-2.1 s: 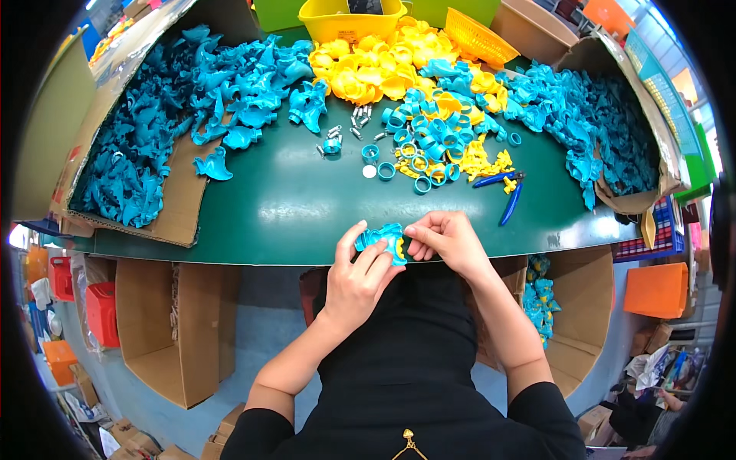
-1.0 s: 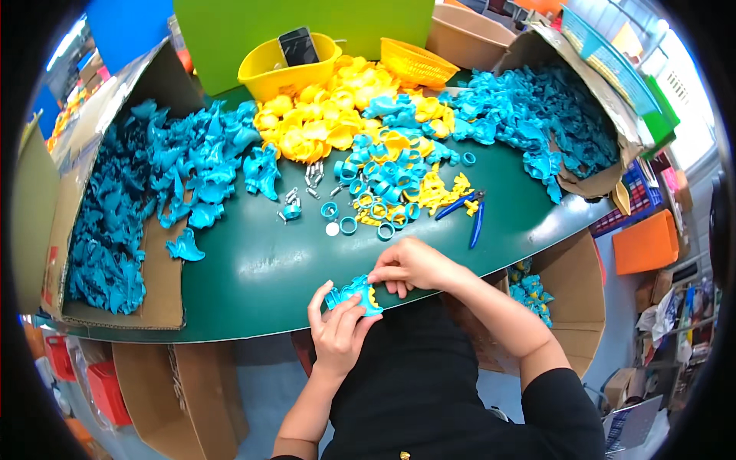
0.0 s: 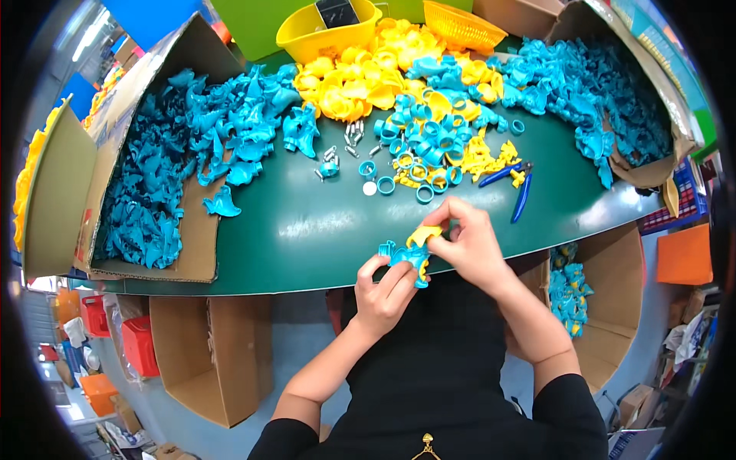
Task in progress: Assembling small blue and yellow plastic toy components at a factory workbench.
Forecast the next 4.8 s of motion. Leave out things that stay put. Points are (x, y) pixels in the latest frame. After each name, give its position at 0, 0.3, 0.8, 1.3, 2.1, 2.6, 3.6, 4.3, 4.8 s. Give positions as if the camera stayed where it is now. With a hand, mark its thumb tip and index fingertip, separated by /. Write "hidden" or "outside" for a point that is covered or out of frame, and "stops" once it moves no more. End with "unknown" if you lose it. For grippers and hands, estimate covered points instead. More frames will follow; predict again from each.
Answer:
blue toy shell half: (407, 258) (404, 262) (404, 260) (405, 264) (441, 276) (422, 254) (432, 252) (468, 241) (449, 228)
small yellow toy spine: (423, 271) (422, 276) (423, 276) (423, 275) (435, 252) (423, 247) (405, 255) hidden hidden
small metal pin: hidden hidden hidden hidden (408, 253) (421, 273) (415, 241) (493, 236) (480, 217)
yellow toy belly piece: (423, 235) (411, 246) (408, 248) (408, 247) (420, 286) (431, 281) (442, 255) (472, 231) (464, 215)
blue toy shell half: hidden hidden hidden (531, 102) (516, 93) (451, 251) (447, 259) (469, 244) (446, 232)
blue plastic ring: (424, 193) (424, 193) (424, 193) (424, 193) (424, 193) (424, 193) (424, 193) (423, 196) (411, 241)
left hand: (415, 280)/(413, 272) (410, 282)/(413, 272) (411, 280)/(415, 272) (420, 289)/(404, 276) (406, 280)/(433, 240) (436, 289)/(415, 218) (408, 265)/(410, 239) (423, 210)/(418, 200) (410, 254)/(405, 217)
right hand: (431, 233)/(431, 220) (425, 247)/(424, 240) (424, 251)/(423, 243) (425, 249)/(427, 240) (504, 108)/(514, 86) (434, 283)/(438, 230) (447, 282)/(452, 245) (465, 260)/(478, 228) (456, 238)/(462, 207)

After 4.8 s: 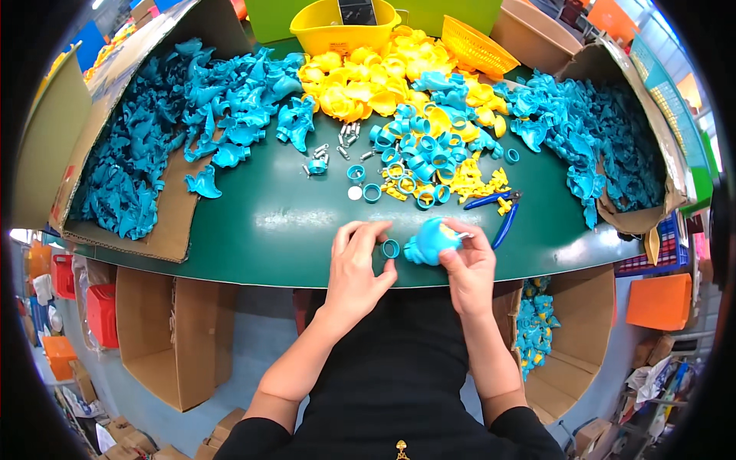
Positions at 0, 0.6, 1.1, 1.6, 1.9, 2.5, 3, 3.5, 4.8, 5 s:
blue toy shell half: (431, 242) (380, 249) (550, 299) hidden hidden hidden hidden hidden hidden hidden
small metal pin: (463, 236) (397, 241) hidden hidden hidden hidden hidden hidden hidden hidden
blue toy shell half: (429, 246) (377, 241) (549, 300) hidden hidden hidden hidden hidden hidden hidden
blue toy shell half: hidden hidden hidden (297, 160) (334, 231) (409, 280) (420, 279) (418, 280) (430, 268) (426, 266)
blue toy shell half: (296, 122) (296, 122) (298, 118) (299, 158) (342, 205) (359, 222) stops
small metal pin: hidden hidden hidden hidden hidden (437, 269) (440, 276) (435, 270) (430, 246) (427, 246)
left hand: (387, 262)/(389, 223) (372, 252)/(370, 233) (316, 142)/(298, 134) (302, 154)/(301, 157) (345, 240)/(335, 232) (407, 298)/(411, 274) (412, 300)/(411, 290) (408, 302)/(408, 291) (421, 289)/(426, 274) (422, 288)/(426, 273)
right hand: (437, 254)/(448, 224) (383, 261)/(387, 231) (554, 282)/(550, 280) (416, 194)/(413, 186) (374, 150)/(374, 145) (442, 273)/(436, 266) (448, 275)/(442, 276) (438, 266)/(438, 270) (448, 257)/(452, 250) (441, 268)/(445, 264)

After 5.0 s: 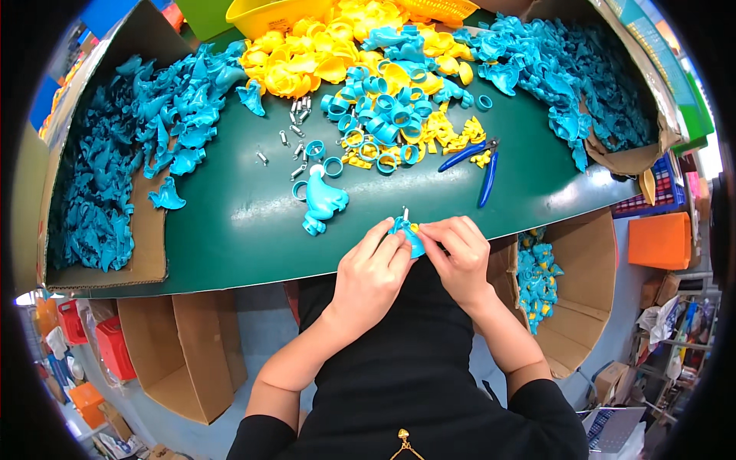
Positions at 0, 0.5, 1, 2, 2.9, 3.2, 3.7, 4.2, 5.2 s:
blue toy shell half: (407, 236) (392, 239) (382, 247) (382, 236) (382, 257) (389, 286) (393, 280) (400, 280) (396, 261)
small metal pin: (405, 214) (403, 219) (403, 230) hidden hidden (390, 251) (371, 254) (367, 267) hidden
small yellow toy spine: (414, 229) (403, 241) (395, 251) (400, 260) (399, 263) (402, 275) (395, 259) (392, 258) (399, 251)
yellow toy belly piece: hidden hidden hidden (392, 225) (374, 230) (369, 276) (372, 287) (386, 295) (413, 275)
blue toy shell half: hidden hidden hidden hidden (595, 161) (595, 161) (584, 124) (515, 175) (422, 249)
left hand: (406, 259)/(408, 243) (385, 263)/(385, 253) (381, 256)/(381, 252) (385, 259)/(393, 246) (333, 243)/(366, 233) (355, 257)/(392, 250) (353, 273)/(387, 244) (372, 297)/(399, 234) (408, 291)/(394, 216)
right hand: (424, 235)/(426, 231) (424, 183)/(421, 172) (403, 84)/(401, 76) (406, 231)/(415, 227) (400, 246)/(406, 235) (491, 167)/(490, 158) (569, 140)/(568, 124) (519, 165)/(516, 153) (426, 250)/(431, 209)

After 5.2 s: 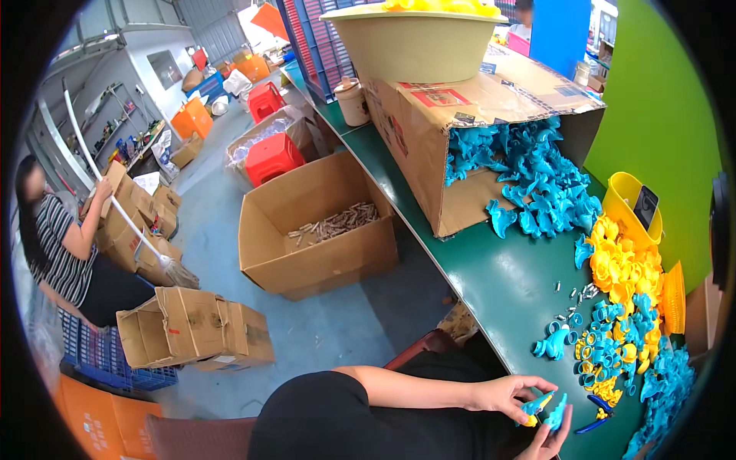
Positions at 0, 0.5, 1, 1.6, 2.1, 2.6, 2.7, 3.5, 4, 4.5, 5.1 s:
blue toy shell half: (535, 406) (535, 405) (533, 417) (525, 405) (523, 408) (525, 414) (529, 414) (544, 393) (577, 419) (549, 390) outside
small metal pin: hidden hidden hidden (521, 412) (522, 410) (526, 385) (530, 390) (549, 402) (588, 430) (558, 397) hidden
small yellow toy spine: (543, 404) (544, 404) (543, 414) (533, 403) (533, 403) (536, 397) (537, 395) (542, 386) (547, 386) (551, 385) hidden
yellow toy belly piece: (530, 421) (531, 419) (528, 432) (514, 420) (514, 424) (530, 407) (537, 412) hidden hidden hidden hidden
blue toy shell half: (557, 414) (547, 411) (546, 420) (543, 414) (542, 415) (553, 406) (556, 404) (563, 388) (588, 415) (568, 385) (559, 459)
left hand: (526, 423)/(557, 388) (524, 423)/(558, 387) (518, 432)/(557, 398) (507, 426)/(547, 388) (510, 426)/(547, 386) (528, 407)/(545, 387) (527, 409)/(545, 389) (546, 370)/(551, 363) (547, 380)/(557, 373) (530, 398)/(559, 367) (536, 380)/(553, 368)
right hand: (544, 418)/(566, 405) (533, 418)/(555, 402) (533, 428)/(554, 412) (516, 423)/(543, 404) (523, 423)/(538, 400) (506, 425)/(543, 413) (512, 426)/(545, 415) (533, 401)/(548, 394) (565, 421)/(588, 410) (537, 398)/(562, 383) (573, 454)/(564, 452)

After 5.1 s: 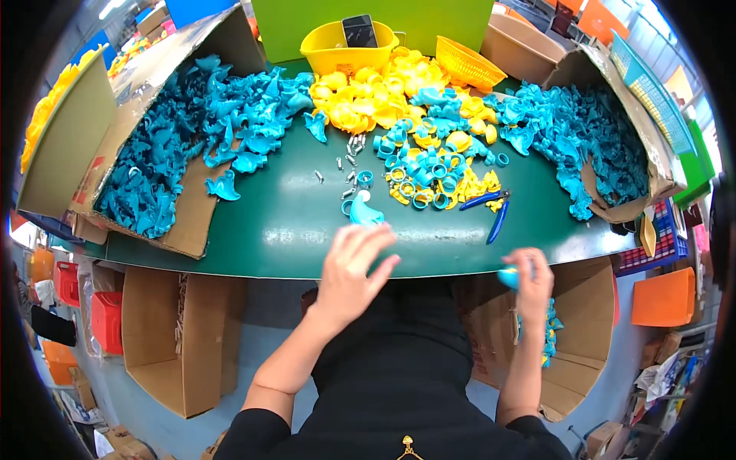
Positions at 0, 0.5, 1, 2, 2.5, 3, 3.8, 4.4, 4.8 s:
blue toy shell half: (365, 213) (351, 223) (350, 229) (396, 258) (390, 259) (391, 256) (393, 255) (375, 251) (379, 261)
small metal pin: hidden hidden hidden (406, 245) (400, 245) (391, 239) (391, 240) (388, 236) (403, 266)
small yellow toy spine: hidden hidden hidden hidden hidden hidden (399, 252) (387, 254) (388, 276)
left hand: (393, 258)/(392, 235) (339, 219)/(337, 210) (348, 240)/(349, 229) (398, 283)/(387, 270) (393, 284)/(381, 271) (390, 280)/(390, 266) (394, 283)/(398, 266) (371, 273)/(371, 265) (376, 272)/(380, 264)
right hand: (519, 255)/(510, 261) (486, 249)/(487, 248) (400, 169)/(400, 165) (409, 247)/(406, 243) (403, 254)/(405, 242) (409, 220)/(409, 203) (407, 258)/(412, 254) (405, 140)/(405, 133) (400, 111)/(403, 105)

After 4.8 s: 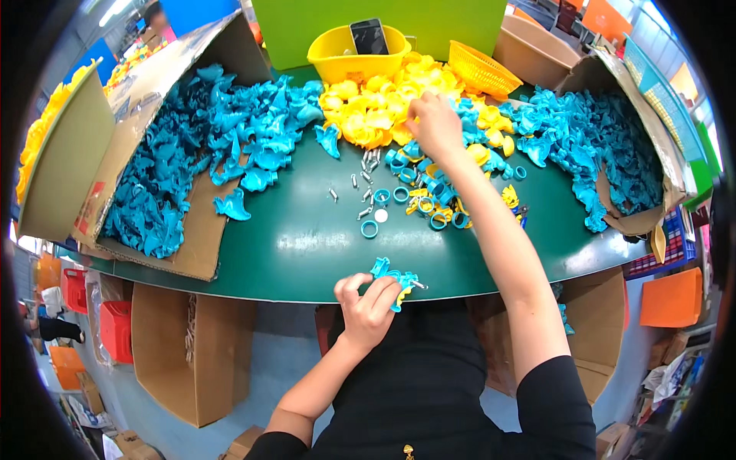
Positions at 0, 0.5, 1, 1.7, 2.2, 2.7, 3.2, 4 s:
blue toy shell half: (394, 283) (400, 280) (395, 277) (431, 322) (434, 315) (410, 294) (423, 288) (424, 293)
small metal pin: (419, 285) hidden hidden (431, 289) (414, 290) (382, 283) (408, 293) (398, 294)
small yellow toy spine: (404, 296) (412, 297) (409, 298) (445, 308) (436, 296) (403, 278) (417, 277) (416, 280)
yellow toy belly piece: hidden (409, 261) (403, 268) (411, 313) (416, 320) (400, 308) (426, 306) (419, 311)
blue toy shell half: hidden (531, 149) (531, 149) (538, 149) (537, 142) (455, 281) (458, 265) (395, 257)
left hand: (391, 292)/(395, 284) (398, 299)/(403, 284) (398, 294)/(403, 283) (403, 294)/(436, 291) (403, 306)/(443, 284) (386, 304)/(410, 259) (423, 311)/(413, 256) (411, 315)/(417, 255)
right hand: (411, 122)/(414, 115) (417, 265)/(413, 252) (411, 275)/(412, 264) (530, 168)/(530, 156) (534, 158)/(531, 148) (450, 268)/(441, 261) (444, 287)/(460, 250) (544, 157)/(537, 146)

